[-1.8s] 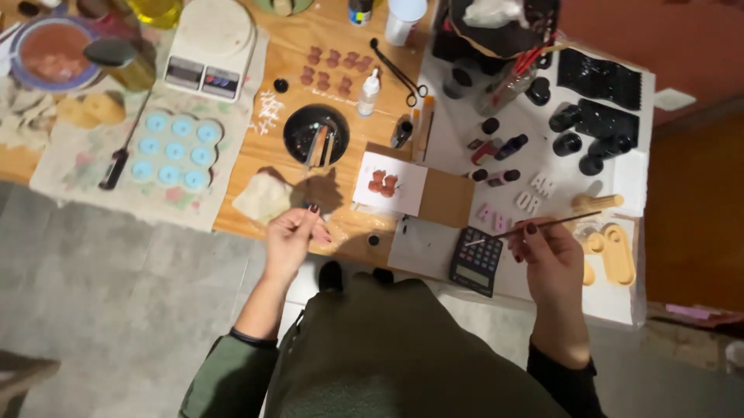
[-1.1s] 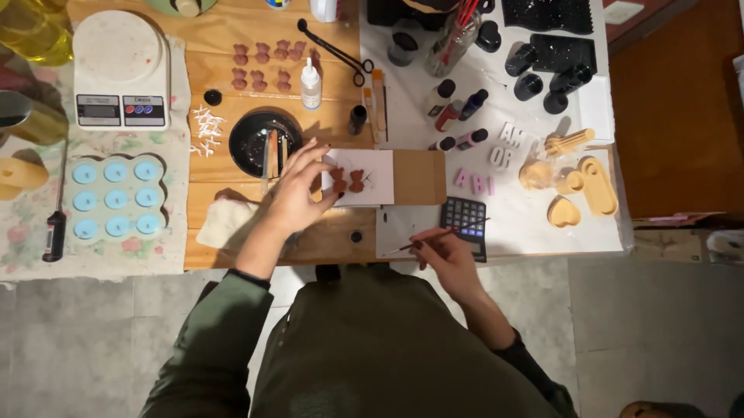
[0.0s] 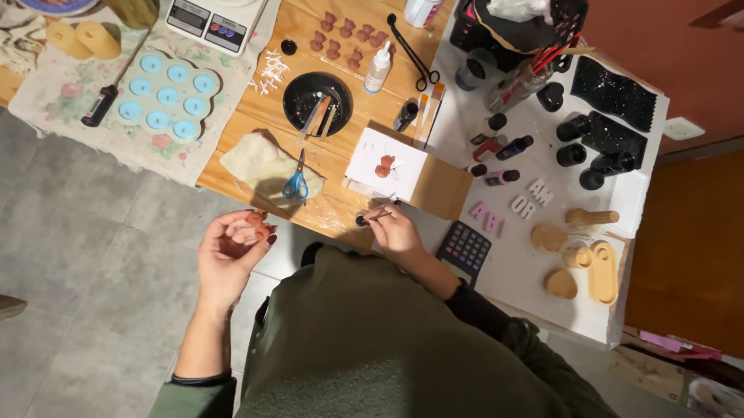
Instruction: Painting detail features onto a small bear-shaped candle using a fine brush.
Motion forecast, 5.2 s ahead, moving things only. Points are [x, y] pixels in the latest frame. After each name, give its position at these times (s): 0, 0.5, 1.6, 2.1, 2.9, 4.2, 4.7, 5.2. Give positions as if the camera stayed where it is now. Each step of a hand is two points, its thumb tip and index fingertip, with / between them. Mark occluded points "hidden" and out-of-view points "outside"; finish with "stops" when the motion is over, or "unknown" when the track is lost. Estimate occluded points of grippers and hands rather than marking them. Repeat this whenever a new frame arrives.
fine dark-handled paintbrush: [382, 212] [400, 209] [528, 171] [563, 223] [561, 212] [600, 220] [603, 229] [601, 232]
small brown bear candle: [260, 226] [274, 230] [338, 338] [336, 373] [337, 376] stops
left hand: [268, 243]/[252, 215] [281, 247]/[265, 216] [333, 359]/[325, 314] [331, 391]/[318, 346] [331, 398]/[318, 338] [334, 398]/[323, 340] stops
right hand: [371, 222]/[369, 219] [389, 216]/[386, 213] [428, 317]/[407, 298] [387, 360]/[384, 335] [387, 348]/[383, 323] [399, 351]/[384, 328] [402, 351]/[388, 331] [402, 353]/[393, 332]

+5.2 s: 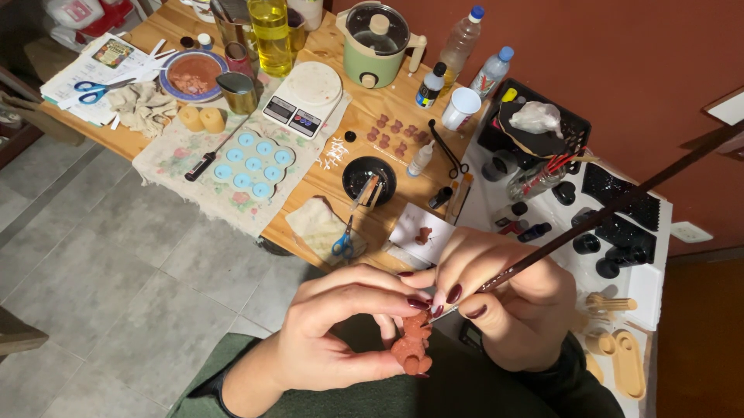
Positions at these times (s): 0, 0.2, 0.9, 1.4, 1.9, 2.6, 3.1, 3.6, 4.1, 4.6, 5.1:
fine dark-handled paintbrush: [584, 225] [583, 228] [584, 231] [583, 232] [556, 316] [451, 348] stops
small brown bear candle: [413, 344] [413, 344] [413, 344] [413, 344] [401, 330] [395, 335] [394, 342] stops
left hand: [404, 363]/[408, 306] [405, 362]/[408, 306] [406, 364]/[407, 308] [405, 362]/[407, 308] [394, 342]/[390, 299] [392, 343]/[377, 312] [392, 347]/[377, 316] stops
right hand: [473, 295]/[461, 296] [476, 296]/[463, 297] [473, 298]/[460, 298] [476, 297]/[463, 297] [516, 323]/[504, 306] [469, 375]/[463, 360] [476, 380]/[469, 367] [473, 367]/[469, 365] [476, 372]/[470, 368] [476, 380]/[472, 373] [473, 385]/[471, 376]

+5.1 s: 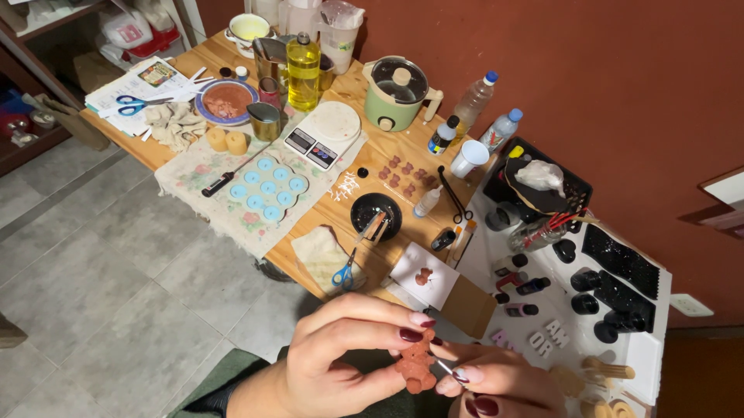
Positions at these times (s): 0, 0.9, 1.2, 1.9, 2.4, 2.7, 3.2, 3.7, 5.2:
right hand: [481, 415]/[480, 404] [494, 384]/[482, 361] [473, 404]/[470, 380] [470, 407]/[465, 382] [466, 404]/[464, 381] [467, 405]/[464, 382] [467, 404]/[461, 380] [469, 407]/[463, 382] [463, 410]/[461, 385]

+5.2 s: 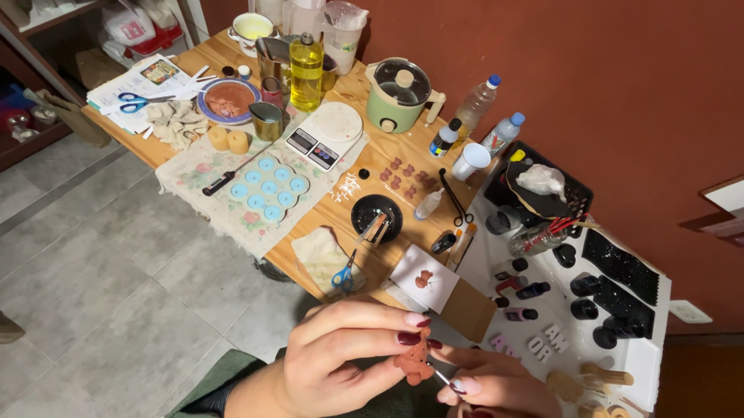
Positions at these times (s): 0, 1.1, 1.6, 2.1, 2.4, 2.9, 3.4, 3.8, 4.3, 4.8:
fine dark-handled paintbrush: [456, 390] [455, 390] [455, 391] [455, 392] [455, 392] [523, 385] [518, 382] [555, 375] [563, 288] [588, 242]
small brown bear candle: [414, 358] [415, 359] [416, 359] [415, 359] [412, 358] [402, 338] [403, 335] [402, 343] stops
left hand: [415, 362]/[403, 336] [415, 363]/[403, 338] [415, 363]/[405, 338] [415, 364]/[404, 339] [412, 363]/[402, 337] [392, 352]/[387, 311] [393, 343]/[386, 311] [395, 350]/[387, 319] [399, 358]/[395, 319] [399, 359]/[399, 312]
right hand: [464, 409]/[463, 384] [464, 405]/[463, 380] [468, 407]/[465, 382] [468, 410]/[465, 385] [467, 408]/[464, 384] [520, 397]/[514, 375] [511, 392]/[523, 379] [516, 375]/[505, 357] [498, 319]/[492, 314] [455, 307]/[455, 305]

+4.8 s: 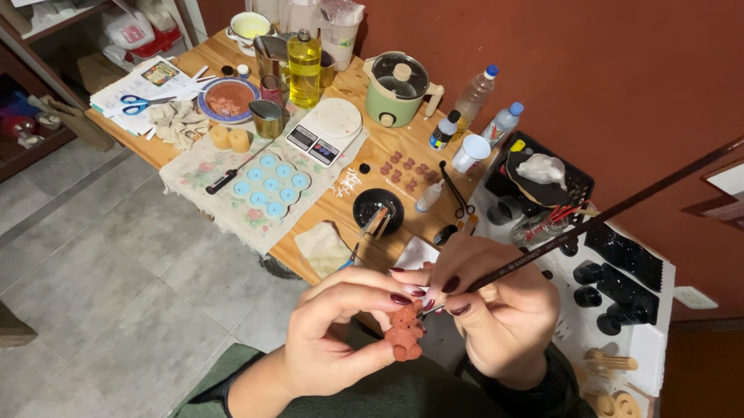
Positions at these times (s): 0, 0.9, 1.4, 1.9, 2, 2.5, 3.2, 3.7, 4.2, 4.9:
fine dark-handled paintbrush: [581, 228] [575, 226] [573, 228] [572, 232] [571, 232] [572, 233] [568, 234] [568, 236] [577, 240] [599, 255]
small brown bear candle: [405, 332] [404, 334] [404, 334] [405, 335] [405, 335] [405, 335] [405, 335] [405, 335] [406, 334] [385, 288]
left hand: [397, 349]/[396, 303] [399, 348]/[398, 301] [400, 347]/[397, 301] [400, 349]/[396, 302] [401, 350]/[397, 302] [401, 351]/[397, 303] [400, 350]/[397, 301] [400, 351]/[397, 301] [398, 349]/[397, 305] [384, 309]/[370, 249]
right hand: [450, 295]/[451, 294] [446, 293]/[447, 289] [445, 292]/[447, 290] [445, 293]/[447, 291] [445, 293]/[447, 291] [445, 293]/[446, 294] [445, 298]/[445, 295] [445, 296]/[447, 295] [466, 301]/[456, 295] [564, 260]/[559, 261]

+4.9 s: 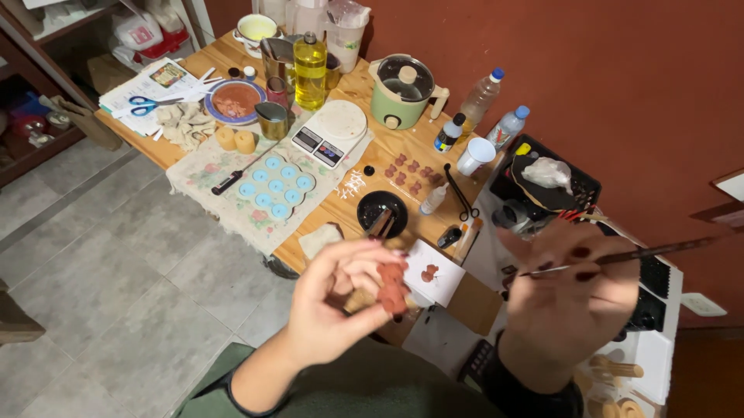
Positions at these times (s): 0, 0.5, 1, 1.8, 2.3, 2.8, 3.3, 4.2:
fine dark-handled paintbrush: [610, 259] [620, 268] [623, 303] [629, 412] [632, 387] [680, 360] [681, 367] [479, 346]
small brown bear candle: [392, 288] [372, 245] [380, 192] [439, 140] [436, 140] [421, 148] [421, 148] hidden
small brown bear candle: [430, 273] [430, 273] [430, 273] [430, 273] [430, 273] [430, 273] [430, 273] [367, 316]
left hand: [390, 309]/[377, 248] [372, 260]/[364, 222] [383, 205]/[383, 170] [434, 141]/[440, 136] [430, 137]/[435, 137] [431, 170]/[440, 157] [399, 310]/[399, 299] [379, 322]/[379, 297]
right hand: [574, 264]/[568, 265] [580, 271]/[569, 270] [593, 300]/[585, 304] [590, 390]/[584, 392] [592, 365]/[575, 373] [635, 344]/[626, 351] [635, 358]/[628, 363] [447, 348]/[446, 341]

